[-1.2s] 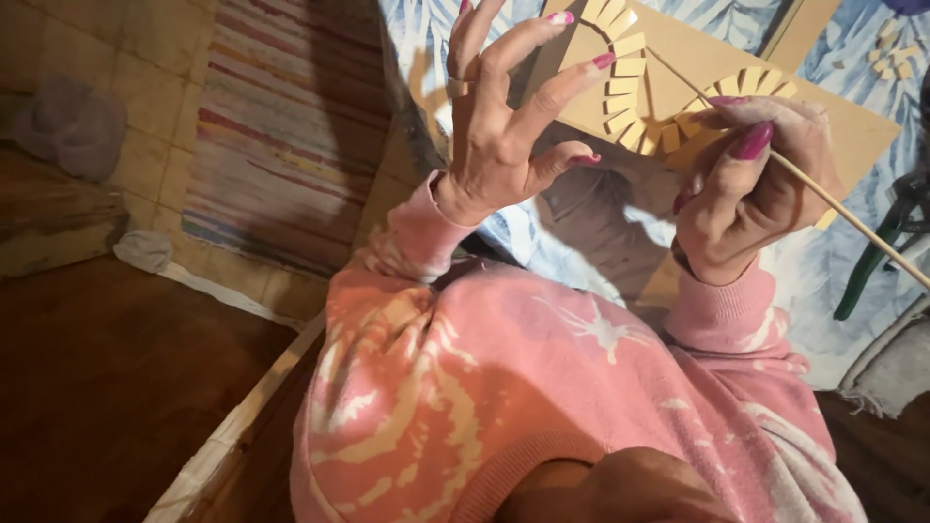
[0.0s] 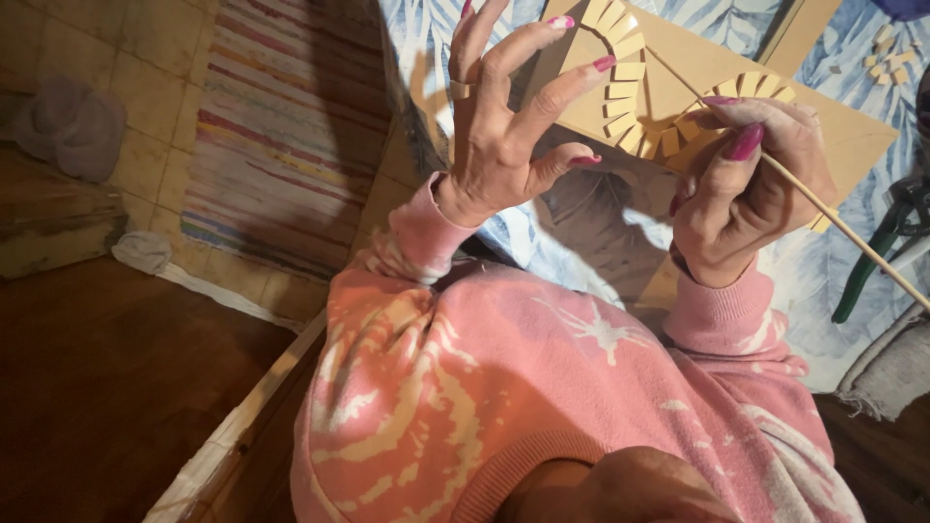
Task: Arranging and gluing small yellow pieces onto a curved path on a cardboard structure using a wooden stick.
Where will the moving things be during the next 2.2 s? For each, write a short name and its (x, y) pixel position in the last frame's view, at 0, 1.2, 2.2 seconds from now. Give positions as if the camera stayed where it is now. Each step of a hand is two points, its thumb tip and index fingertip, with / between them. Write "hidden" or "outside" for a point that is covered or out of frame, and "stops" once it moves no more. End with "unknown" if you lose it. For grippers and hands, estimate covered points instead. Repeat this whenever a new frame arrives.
right hand: (738, 137)/(728, 109) (775, 149)/(750, 127) (766, 148)/(748, 118)

